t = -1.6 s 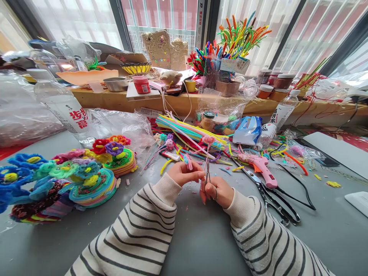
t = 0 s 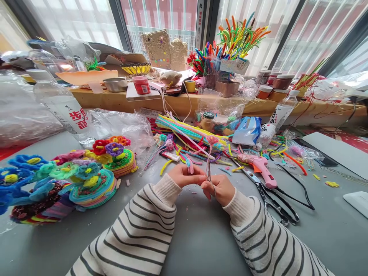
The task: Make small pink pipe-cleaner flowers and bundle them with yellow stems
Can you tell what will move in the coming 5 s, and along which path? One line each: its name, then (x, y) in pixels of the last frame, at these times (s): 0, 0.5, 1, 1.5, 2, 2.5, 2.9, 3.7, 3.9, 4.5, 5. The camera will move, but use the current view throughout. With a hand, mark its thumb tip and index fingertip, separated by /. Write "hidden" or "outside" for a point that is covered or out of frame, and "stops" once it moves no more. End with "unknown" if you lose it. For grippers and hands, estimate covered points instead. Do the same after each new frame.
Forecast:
small metal scissors: (209, 174) (206, 177) stops
pink pipe-cleaner flower: (213, 140) (214, 136) (206, 138) (203, 137) (202, 138) (200, 138) (202, 138) (204, 140) (202, 140) (208, 136) (209, 139)
left hand: (207, 180)/(205, 178) (206, 174)/(202, 175) (203, 174)/(201, 176) (204, 174)/(202, 177) (202, 172)/(200, 175) (202, 172)/(200, 174) (202, 172)/(200, 175) (206, 173)/(200, 175) stops
right hand: (201, 182)/(209, 201) (202, 189)/(205, 206) (199, 189)/(210, 207) (201, 190)/(208, 208) (200, 191)/(208, 209) (198, 191)/(209, 210) (199, 192)/(209, 212) (202, 192)/(204, 210) (201, 193)/(205, 210) (197, 188)/(207, 203) (204, 191)/(204, 208)

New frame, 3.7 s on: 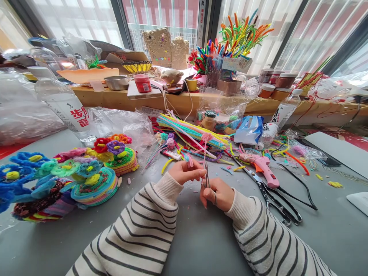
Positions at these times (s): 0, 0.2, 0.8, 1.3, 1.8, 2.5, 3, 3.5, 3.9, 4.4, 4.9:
small metal scissors: (207, 179) (207, 179) (209, 177) (208, 179) (208, 179) (209, 176) (211, 174) (213, 172) stops
pink pipe-cleaner flower: (206, 138) (204, 138) (211, 134) (211, 138) (208, 138) (208, 135) (216, 136) (219, 140) (216, 141) (216, 137) (219, 139)
short pink and blue pipe-cleaner pieces: (189, 160) (190, 161) (191, 163) (191, 163) (191, 163) (192, 164) (193, 165) stops
left hand: (208, 172)/(202, 174) (208, 173)/(202, 175) (208, 173)/(204, 177) (208, 174)/(204, 178) (208, 175)/(203, 179) (209, 176)/(204, 179) (209, 178)/(205, 180) (211, 182)/(206, 183) (211, 183)/(203, 184) (210, 180)/(205, 180) (210, 182)/(207, 181)
right hand: (204, 191)/(205, 209) (203, 191)/(206, 209) (199, 187)/(209, 202) (206, 190)/(205, 207) (204, 190)/(208, 209) (204, 187)/(212, 207) (207, 185)/(212, 206) (207, 181)/(209, 201) (208, 184)/(208, 204) (205, 182)/(211, 204) (206, 181)/(212, 203)

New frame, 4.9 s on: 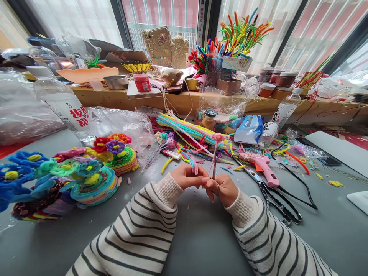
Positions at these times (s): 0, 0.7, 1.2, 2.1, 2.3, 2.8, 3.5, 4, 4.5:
small metal scissors: (214, 172) (211, 174) (209, 175) (211, 171) (217, 167) (230, 169) (222, 187) (221, 184) (223, 176)
pink pipe-cleaner flower: (219, 138) (215, 142) (210, 141) (224, 140) (196, 131) (220, 146) (207, 166) (204, 165) (206, 150)
short pink and blue pipe-cleaner pieces: (194, 166) (192, 165) (194, 166) (189, 161) (186, 159) (192, 166) (185, 163) (183, 163) (173, 150)
left hand: (210, 181)/(207, 181) (210, 182)/(205, 182) (211, 184)/(204, 184) (208, 176)/(201, 176) (206, 171)/(199, 171) (208, 183)/(204, 183) (206, 174)/(205, 171) (205, 173)/(203, 172) (186, 156)/(184, 153)
right hand: (206, 180)/(212, 202) (207, 186)/(206, 205) (207, 186)/(209, 208) (206, 181)/(207, 205) (208, 176)/(204, 197) (208, 168)/(207, 169) (204, 176)/(200, 174) (203, 177)/(201, 176) (206, 172)/(205, 173)

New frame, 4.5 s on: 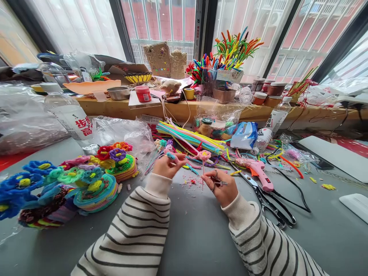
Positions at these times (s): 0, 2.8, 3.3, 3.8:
small metal scissors: (220, 181) (237, 187) (232, 196) (231, 199)
pink pipe-cleaner flower: (204, 156) (226, 150) (213, 161) (213, 159)
bunch of small pastel pipe-cleaner flowers: (164, 146) hidden (203, 184) (205, 182)
short pink and blue pipe-cleaner pieces: (172, 157) hidden (187, 175) hidden
right hand: (203, 177)/(203, 179) (215, 172)/(213, 173) (212, 178)/(209, 181) (213, 179)/(207, 183)

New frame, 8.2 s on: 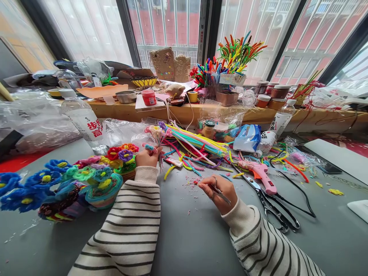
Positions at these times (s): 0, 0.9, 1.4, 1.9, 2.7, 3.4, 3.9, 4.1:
small metal scissors: (220, 195) (220, 188) (212, 181) (212, 172) (190, 171) (199, 176) stops
bunch of small pastel pipe-cleaner flowers: hidden (163, 147) (164, 150) (169, 153) stops
short pink and blue pipe-cleaner pieces: hidden (152, 152) (153, 153) (172, 157) (174, 160) (193, 175) stops
right hand: (202, 186)/(200, 187) (200, 190)/(200, 190) (201, 181)/(197, 176) (206, 178)/(205, 198) (203, 180)/(196, 175) (216, 156)/(214, 152) stops

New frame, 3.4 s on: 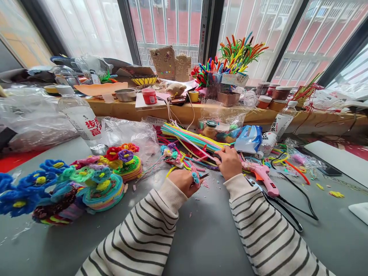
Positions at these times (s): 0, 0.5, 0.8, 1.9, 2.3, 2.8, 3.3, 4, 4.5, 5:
small metal scissors: (201, 177) (202, 178) (202, 177) (200, 174) (193, 166) (199, 172) (197, 171) stops
pale yellow pipe cleaner: hidden hidden hidden (198, 147) (199, 151) (193, 167) (196, 175) stops
short pink and blue pipe-cleaner pieces: (195, 176) (195, 177) (196, 176) (193, 174) (187, 168) (193, 175) (190, 175) stops
left hand: (203, 182)/(194, 186) (203, 181)/(193, 186) (203, 181)/(193, 185) (200, 177)/(192, 181) (195, 169)/(191, 168) (199, 177)/(201, 174) (199, 175)/(199, 177) stops
right hand: (217, 156)/(215, 153) (218, 155)/(217, 155) (218, 155)/(218, 154) (214, 154)/(213, 153) (214, 165)/(215, 164) (212, 182)/(210, 183) (223, 160)/(219, 159) (219, 153)/(217, 146) (216, 154)/(215, 146) (214, 155)/(216, 154)

